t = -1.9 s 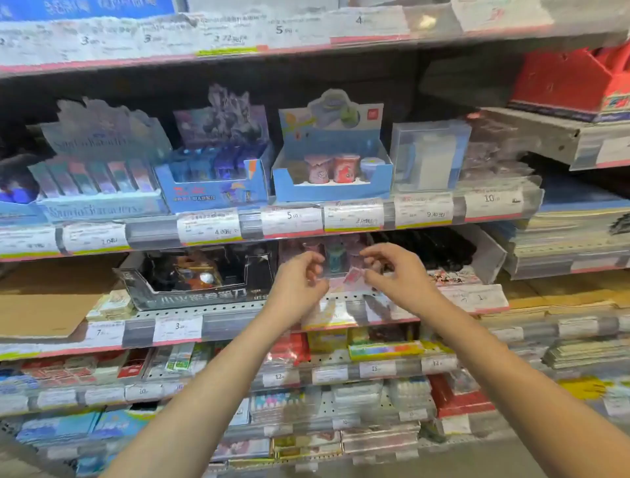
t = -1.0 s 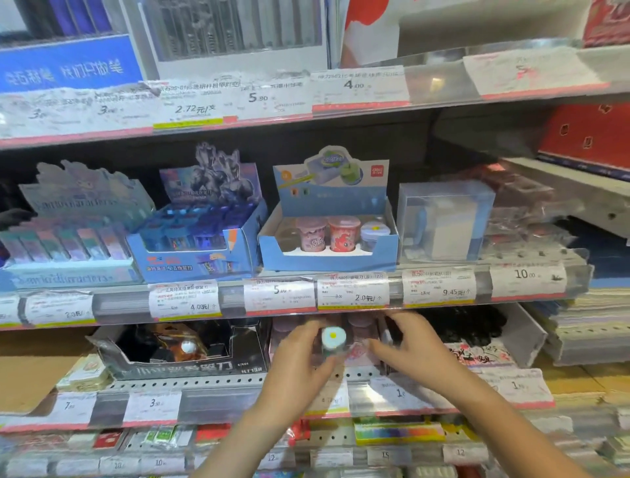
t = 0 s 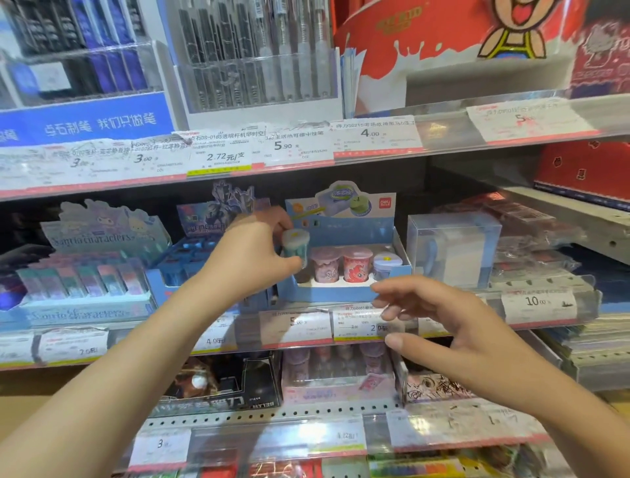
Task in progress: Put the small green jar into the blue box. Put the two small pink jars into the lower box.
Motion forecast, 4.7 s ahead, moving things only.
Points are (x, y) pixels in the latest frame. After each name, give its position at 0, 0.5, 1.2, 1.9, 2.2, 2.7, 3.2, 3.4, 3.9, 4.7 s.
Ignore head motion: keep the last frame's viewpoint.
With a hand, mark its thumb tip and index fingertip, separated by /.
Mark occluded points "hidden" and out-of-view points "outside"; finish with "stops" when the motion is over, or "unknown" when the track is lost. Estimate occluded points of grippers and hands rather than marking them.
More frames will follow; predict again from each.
small green jar: (294, 247) (299, 262) (302, 263) (299, 269) (297, 272) (295, 276) stops
small pale pink jar: (326, 264) (326, 264) (326, 264) (326, 264) (323, 261) (324, 259) (317, 270) (315, 330) (317, 388) (323, 350)
small pink jar with red print: (356, 264) (356, 264) (356, 264) (356, 264) (353, 261) (353, 263) (364, 248) (373, 304) (373, 398) (350, 351)
left hand: (298, 258)/(292, 234) (300, 266)/(296, 248) (296, 261)/(288, 255) (338, 274)/(335, 229) (334, 263)/(332, 228) (334, 248)/(335, 225) (325, 280)/(321, 248) (324, 332)/(315, 304) (322, 400)/(323, 372) (322, 358)/(327, 341)
right hand: (388, 341)/(366, 288) (391, 329)/(370, 284) (387, 296)/(372, 258) (349, 264)/(341, 231) (347, 266)/(350, 256) (350, 260)/(342, 244) (358, 258)/(358, 223) (369, 308)/(375, 280) (373, 399)/(362, 378) (353, 359)/(344, 338)

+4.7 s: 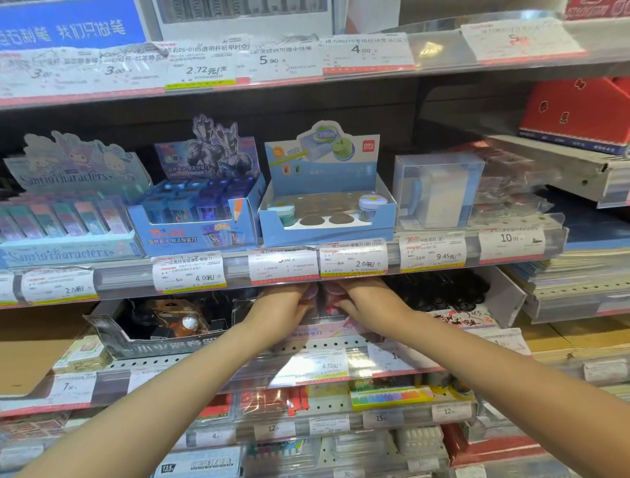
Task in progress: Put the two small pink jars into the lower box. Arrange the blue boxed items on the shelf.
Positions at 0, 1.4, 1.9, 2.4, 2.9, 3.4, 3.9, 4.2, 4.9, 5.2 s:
left hand: (309, 299)/(313, 284) (299, 310)/(319, 288) (304, 313)/(310, 285) (144, 337)/(157, 308) outside outside outside outside outside outside
right hand: (338, 299)/(330, 282) (337, 304)/(327, 295) (333, 311)/(320, 289) (189, 354)/(170, 330) outside outside outside outside outside outside

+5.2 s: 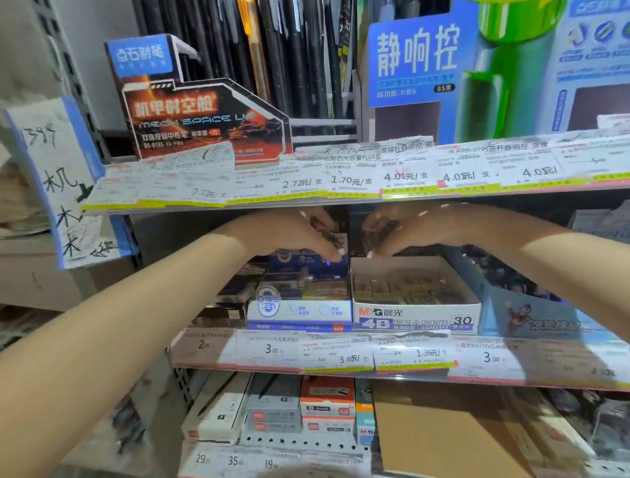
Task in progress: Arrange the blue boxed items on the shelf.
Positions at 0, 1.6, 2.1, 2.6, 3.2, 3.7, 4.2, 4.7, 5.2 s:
blue boxed eraser: hidden (238, 289) (238, 289) (238, 289) (238, 289) (238, 289) (235, 284) (239, 260) (249, 256)
blue boxed eraser: hidden hidden hidden hidden hidden hidden hidden (250, 243) (306, 249)
right hand: (370, 260)/(359, 239) (229, 255)/(235, 257) (226, 269)/(230, 271) (235, 256)/(218, 266) (230, 276)/(234, 274) (222, 282)/(234, 273) (231, 273)/(236, 267) (253, 247)/(252, 239) (306, 242)/(302, 240)

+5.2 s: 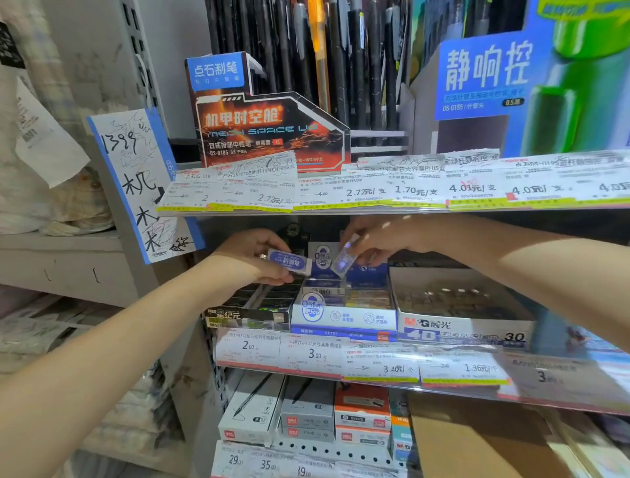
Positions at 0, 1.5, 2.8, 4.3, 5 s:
blue boxed eraser: (289, 261) (341, 264) (371, 282) hidden hidden
tan eraser: hidden hidden (409, 265) (422, 268) (431, 277)
tan eraser: hidden hidden hidden (378, 266) (410, 286)
left hand: (286, 274)/(289, 258) (338, 268)/(340, 256) (370, 287)/(367, 283) (388, 271)/(380, 257) (412, 280)/(415, 269)
right hand: (346, 250)/(342, 248) (380, 298)/(358, 286) (421, 269)/(424, 259) (438, 273)/(445, 269) (432, 285)/(436, 274)

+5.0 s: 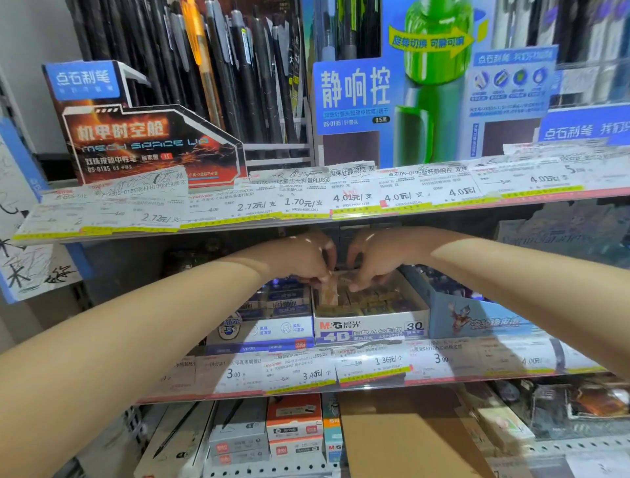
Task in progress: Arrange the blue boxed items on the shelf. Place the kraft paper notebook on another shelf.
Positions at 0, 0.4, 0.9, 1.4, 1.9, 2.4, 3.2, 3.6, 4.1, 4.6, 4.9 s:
kraft paper notebook: (408, 436) (408, 436) (408, 436) (408, 436) (408, 436) (408, 436) (418, 435) outside outside outside outside
left hand: (330, 284)/(333, 274) (325, 282)/(326, 287) (318, 296)/(328, 296) (327, 261)/(330, 262) (362, 334)/(358, 359) (385, 441)/(371, 476) (376, 461)/(377, 454) outside/(408, 466) outside outside outside
right hand: (347, 287)/(353, 276) (337, 293)/(340, 292) (346, 294)/(334, 288) (342, 267)/(339, 278) (404, 333)/(397, 337) (495, 439)/(500, 456) (476, 471)/(474, 448) outside outside outside unknown

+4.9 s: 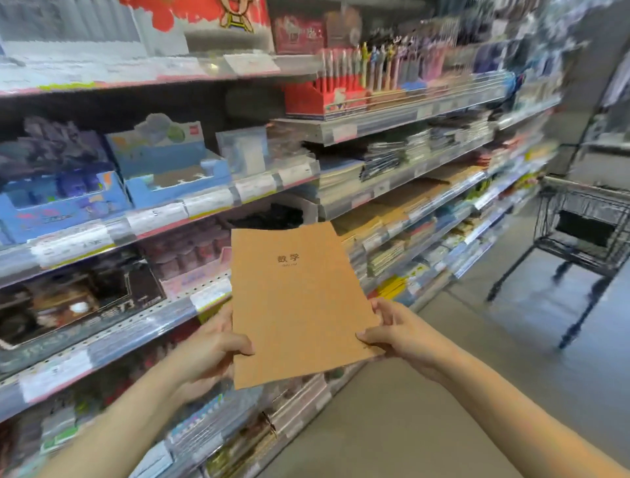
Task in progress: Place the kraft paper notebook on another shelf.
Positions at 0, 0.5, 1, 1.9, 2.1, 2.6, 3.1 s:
kraft paper notebook: (300, 303) (419, 228) (490, 200) (452, 188) (438, 189) (414, 197) (411, 199)
left hand: (250, 357)/(269, 307) (383, 252)/(394, 228) (461, 222)/(466, 205) (448, 206)/(443, 202) (432, 204)/(428, 198) (404, 200)/(398, 201) (398, 197)/(391, 200)
right hand: (355, 335)/(356, 317) (456, 262)/(455, 252) (523, 219)/(520, 211) (475, 192)/(470, 187) (455, 190)/(449, 188) (420, 192)/(422, 193) (417, 196)/(420, 193)

